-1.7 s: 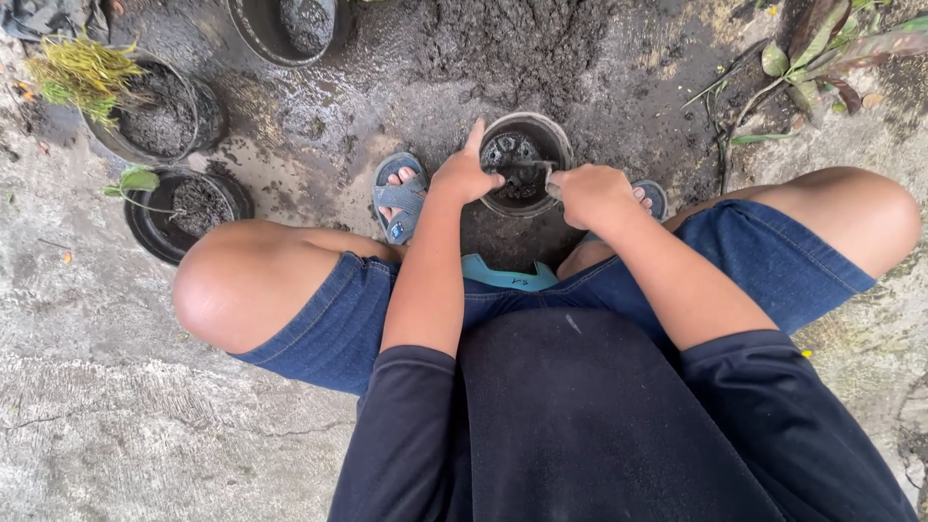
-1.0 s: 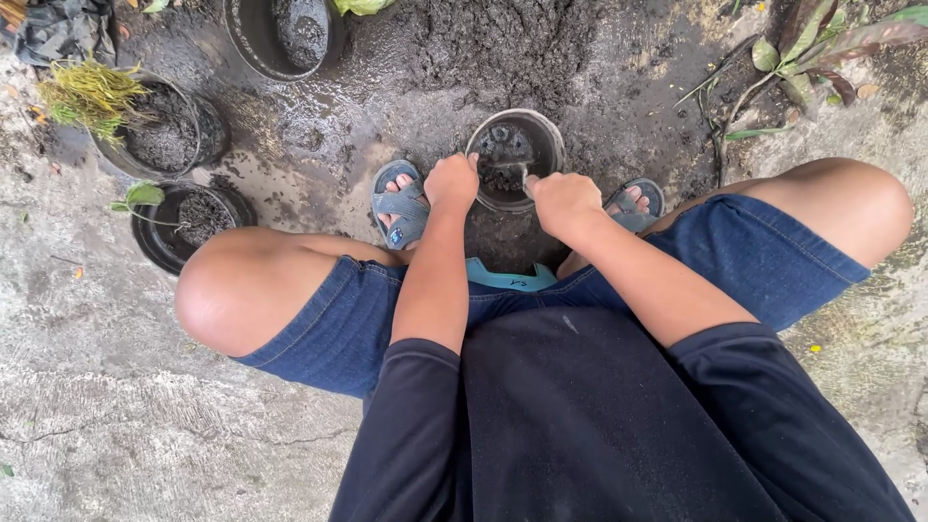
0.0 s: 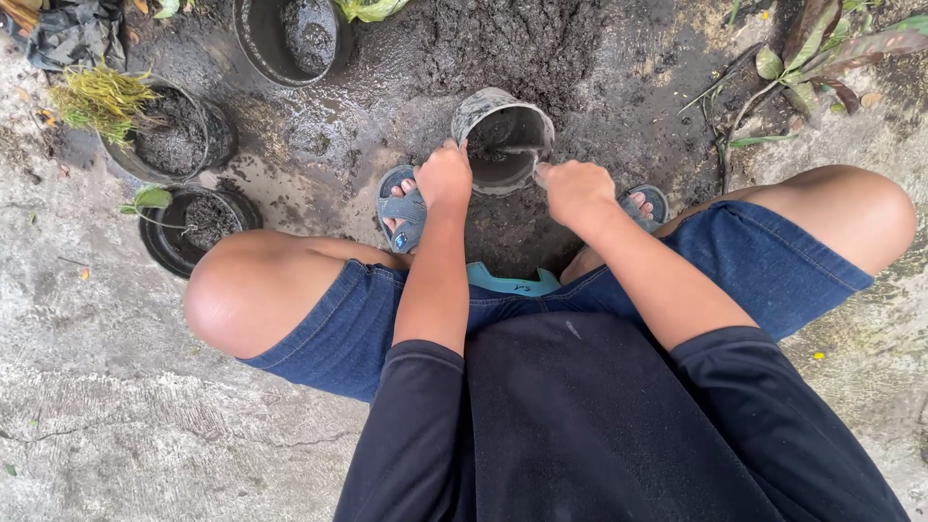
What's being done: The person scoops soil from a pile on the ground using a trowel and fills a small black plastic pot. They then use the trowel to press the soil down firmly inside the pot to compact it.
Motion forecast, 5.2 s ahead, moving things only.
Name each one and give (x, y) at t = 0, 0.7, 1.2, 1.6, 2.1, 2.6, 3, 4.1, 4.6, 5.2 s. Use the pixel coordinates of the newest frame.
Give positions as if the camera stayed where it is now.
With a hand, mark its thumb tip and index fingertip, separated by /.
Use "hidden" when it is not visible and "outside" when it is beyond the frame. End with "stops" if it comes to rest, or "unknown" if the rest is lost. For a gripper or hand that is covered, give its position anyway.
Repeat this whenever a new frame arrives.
mud-stained black plastic pot: (502, 141) (501, 141) (504, 139) (506, 140) (510, 139) (517, 139) (515, 141) (518, 119) outside outside
muddy hand trowel: (532, 155) (529, 158) (531, 149) (522, 146) (529, 172) (541, 159) (538, 164) (533, 162) (572, 58) (605, 26)
left hand: (465, 146)/(452, 159) (464, 145)/(452, 158) (465, 145)/(452, 157) (469, 144)/(455, 155) (470, 144)/(457, 152) (479, 144)/(469, 141) (479, 148)/(468, 144) (482, 128)/(472, 130) outside outside
right hand: (565, 193)/(544, 173) (563, 200)/(539, 179) (564, 191)/(540, 169) (541, 195)/(531, 165) (559, 204)/(547, 186) (551, 197)/(548, 179) (547, 196)/(545, 177) (539, 189)/(539, 175) (590, 113)/(584, 62) (630, 108)/(611, 58)

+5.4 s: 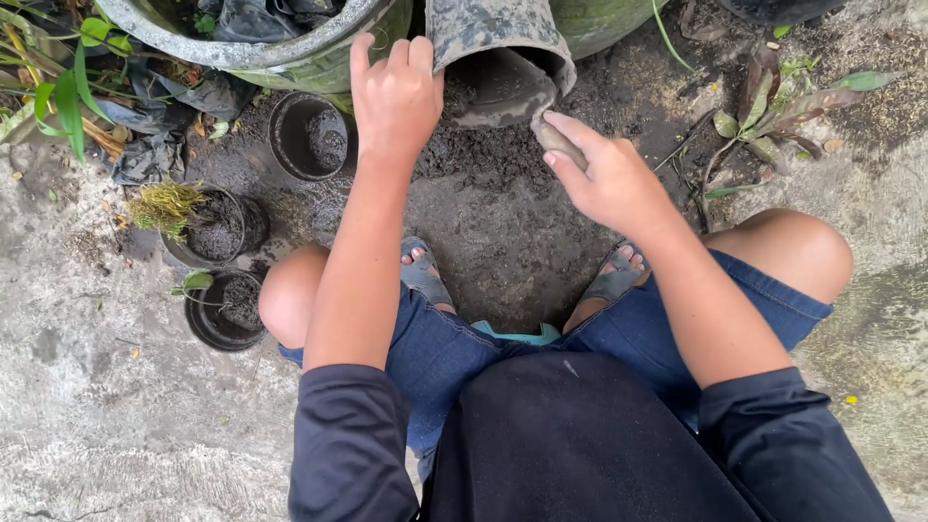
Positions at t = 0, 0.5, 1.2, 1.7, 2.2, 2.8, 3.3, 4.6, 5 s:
mud-stained black plastic pot: (500, 43) (482, 34) (485, 25) (478, 29) (480, 67) (492, 89) (492, 82) (499, 75) (499, 77)
muddy hand trowel: (536, 104) (513, 112) (559, 98) (528, 129) (526, 105) (522, 89) (525, 85) (528, 83) (522, 76)
left hand: (433, 63)/(422, 64) (414, 57)/(405, 61) (408, 60)/(406, 62) (420, 55)/(404, 59) (415, 63)/(404, 86) (431, 80)/(417, 100) (434, 84)/(420, 95) (438, 74)/(428, 89) (439, 72)/(425, 87)
right hand: (554, 158)/(549, 117) (530, 176)/(524, 134) (567, 171)/(568, 125) (534, 200)/(534, 156) (536, 175)/(534, 130) (524, 163)/(524, 116) (523, 161)/(528, 116) (528, 143)/(529, 103) (535, 148)/(529, 103)

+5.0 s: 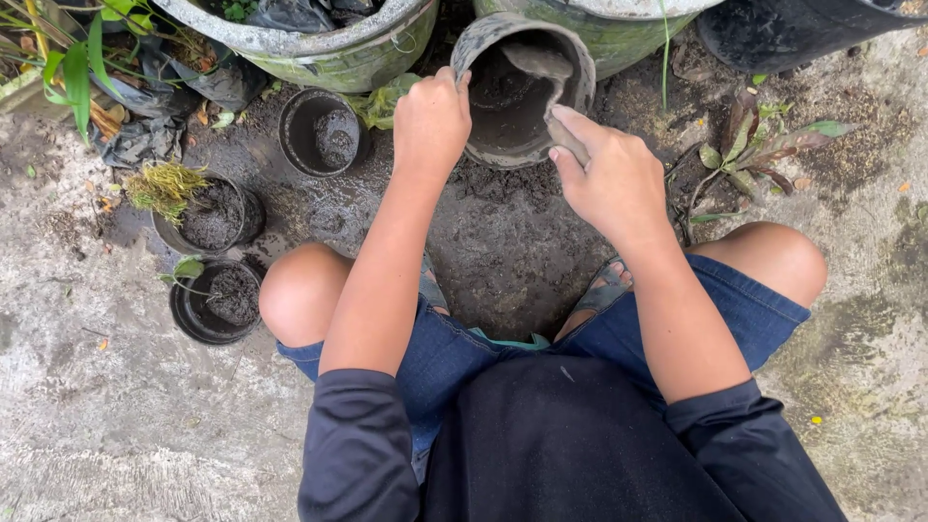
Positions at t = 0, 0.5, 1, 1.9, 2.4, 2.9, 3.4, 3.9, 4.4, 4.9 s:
mud-stained black plastic pot: (522, 88) (517, 90) (517, 85) (519, 84) (527, 86) (529, 85) (527, 99) (534, 77) (531, 70) (524, 67)
muddy hand trowel: (554, 84) (528, 106) (537, 112) (523, 109) (522, 113) (525, 114) (518, 129) (554, 110) (564, 90) (553, 107)
right hand: (561, 152)/(557, 111) (555, 173)/(542, 135) (557, 176)/(549, 141) (545, 178)/(534, 137) (545, 183)/(535, 141) (539, 188)/(537, 141) (565, 207)/(542, 149) (560, 172)/(557, 133) (570, 167)/(566, 123) (562, 180)/(558, 138)

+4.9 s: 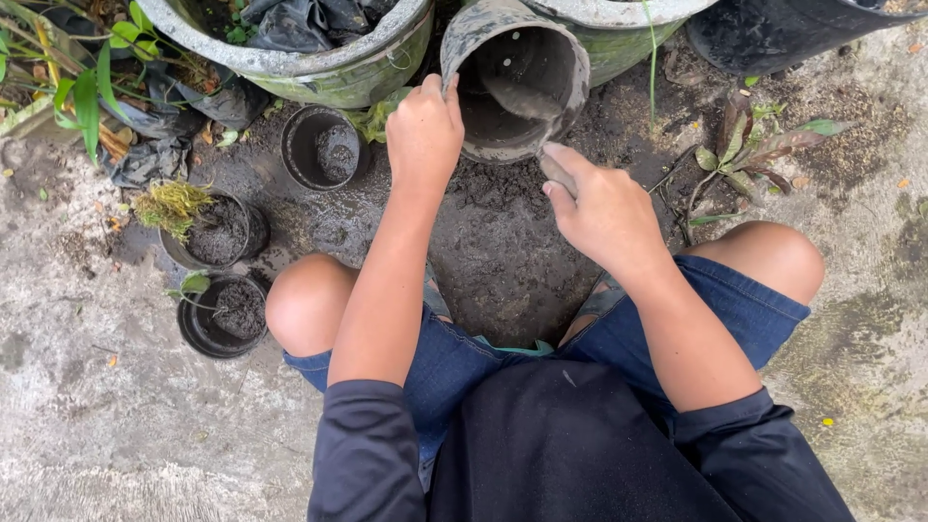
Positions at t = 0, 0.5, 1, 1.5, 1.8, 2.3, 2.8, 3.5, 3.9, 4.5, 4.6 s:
mud-stained black plastic pot: (515, 80) (516, 78) (527, 73) (533, 86) (535, 79) (530, 77) (521, 63) (523, 67) (525, 68) (519, 89) (517, 95)
muddy hand trowel: (542, 117) (543, 103) (538, 104) (525, 123) (544, 123) (553, 117) (551, 103) (559, 113) (544, 128) (524, 137) (522, 136)
left hand: (455, 83)/(442, 102) (453, 80)/(441, 100) (464, 87)/(452, 104) (472, 92)/(457, 107) (472, 88)/(458, 105) (469, 87)/(453, 106) (458, 82)/(445, 95) (465, 97)/(453, 103) (472, 102)/(462, 109) (461, 96)/(447, 111) (464, 93)/(444, 115)
right hand: (554, 187)/(549, 147) (552, 182)/(548, 136) (551, 180)/(545, 136) (541, 187)/(530, 150) (564, 175)/(553, 139) (585, 175)/(572, 138) (571, 183)/(566, 139) (561, 170)/(560, 135) (551, 175)/(548, 143) (555, 166)/(536, 146) (555, 164)/(532, 148)

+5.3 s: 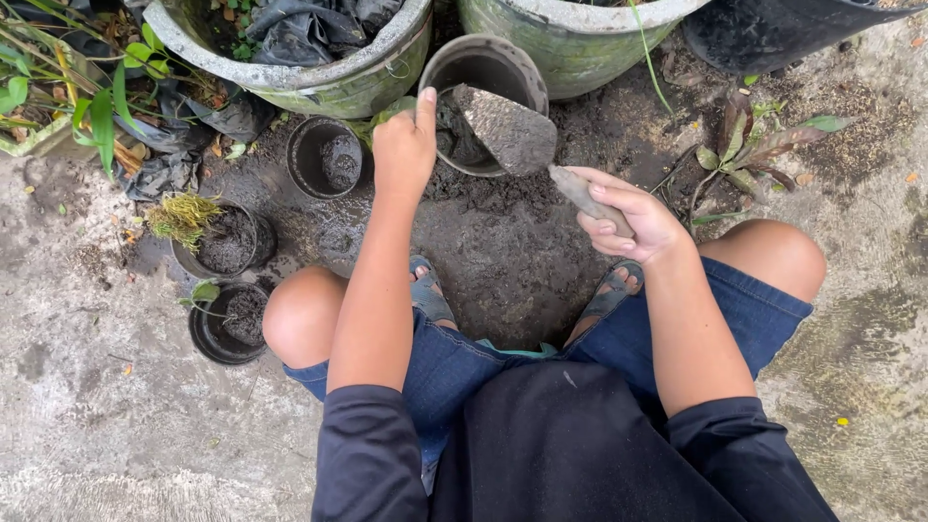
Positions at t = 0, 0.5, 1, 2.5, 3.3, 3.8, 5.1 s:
mud-stained black plastic pot: (483, 104) (451, 125) (440, 197) (417, 215) stops
muddy hand trowel: (534, 152) (610, 143) (539, 187) (529, 186) (520, 188) (487, 144) (515, 160)
left hand: (429, 93)/(422, 150) (402, 113)/(399, 163) (408, 183)/(389, 207) (467, 266)/(432, 195) (458, 241)/(398, 192) stops
right hand: (591, 193)/(557, 171) (590, 223)/(612, 196) (535, 226)/(549, 212) (523, 226)/(536, 215) (513, 223)/(528, 216) (482, 166)/(494, 156) (520, 198)/(531, 179)

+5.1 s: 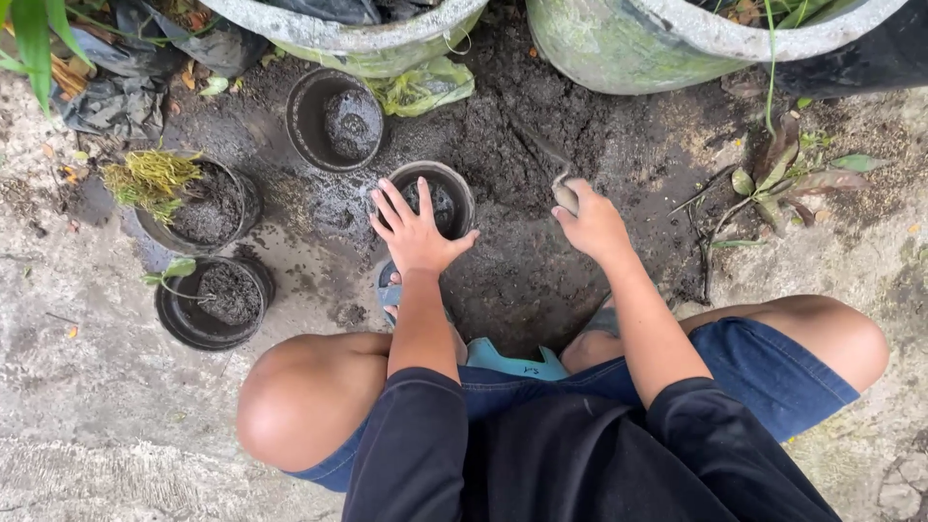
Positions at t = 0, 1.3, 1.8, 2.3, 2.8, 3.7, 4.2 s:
muddy hand trowel: (557, 164) (509, 110) (517, 142) (533, 59) (547, 141) (544, 119) (561, 118)
right hand: (557, 210)/(569, 187) (525, 149)/(520, 123) (551, 184)/(532, 163) (550, 100)/(540, 74) (580, 181)/(561, 153) (567, 183)/(557, 147) (578, 165)/(570, 133)

